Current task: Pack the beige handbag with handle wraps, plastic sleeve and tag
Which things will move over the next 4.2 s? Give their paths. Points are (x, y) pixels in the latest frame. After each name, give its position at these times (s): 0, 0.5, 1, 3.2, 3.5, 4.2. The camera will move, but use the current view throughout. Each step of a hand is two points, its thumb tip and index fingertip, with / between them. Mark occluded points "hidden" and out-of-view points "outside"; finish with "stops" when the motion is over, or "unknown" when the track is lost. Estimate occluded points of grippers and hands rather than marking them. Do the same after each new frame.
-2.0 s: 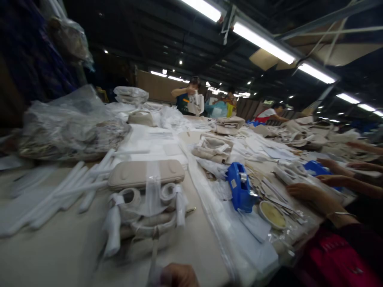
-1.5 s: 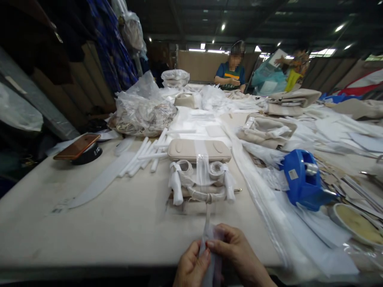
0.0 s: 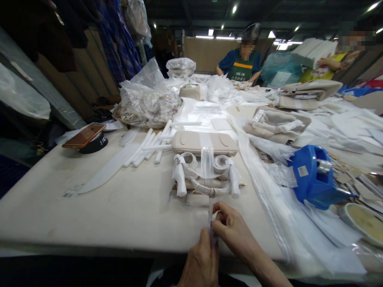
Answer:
small white foam wrap: (212, 235) (206, 233) (205, 234) hidden hidden (205, 231)
left hand: (213, 240)/(218, 240) (210, 229)/(214, 250) (204, 241)/(200, 222) unknown
right hand: (215, 224)/(212, 219) (208, 225)/(210, 227) (203, 217)/(212, 228) (341, 210)/(340, 214) (261, 229)/(257, 239) (205, 222)/(214, 231)

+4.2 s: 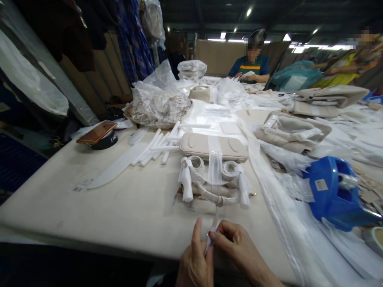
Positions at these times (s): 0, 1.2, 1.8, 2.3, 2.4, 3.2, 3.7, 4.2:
small white foam wrap: (209, 242) (211, 265) (212, 238) (212, 241) (210, 257) (206, 247) (211, 240) (214, 234)
left hand: (206, 244)/(201, 224) (221, 246)/(220, 254) (206, 250)/(214, 238) (212, 243)/(213, 252) (213, 242)/(212, 255) unknown
right hand: (211, 232)/(219, 243) (209, 233)/(209, 225) (218, 242)/(206, 233) (221, 243)/(217, 253) (221, 244)/(215, 252) (221, 247)/(210, 239) unknown

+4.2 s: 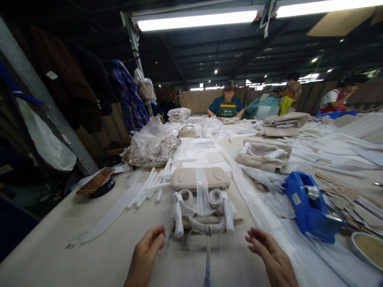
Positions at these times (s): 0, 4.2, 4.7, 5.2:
beige handbag: (202, 203) (202, 203) (193, 218) (191, 217)
wide white foam sheet: hidden hidden (272, 259) (278, 265)

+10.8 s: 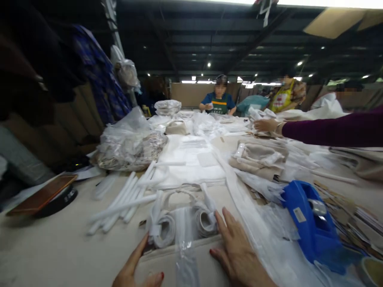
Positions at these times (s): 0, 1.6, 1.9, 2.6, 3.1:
beige handbag: (184, 247) hidden hidden (142, 241) (142, 241)
long white foam strip: hidden hidden hidden outside (72, 253)

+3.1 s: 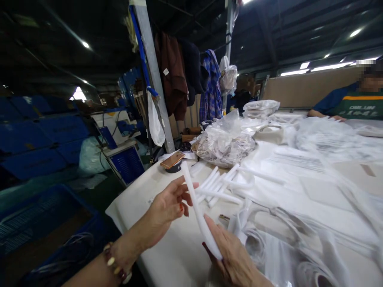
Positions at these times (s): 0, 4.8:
long white foam strip: (200, 211) (238, 230)
left hand: (184, 206)/(192, 180) (218, 276)/(222, 281)
right hand: (211, 247)/(205, 217) (218, 247)/(220, 261)

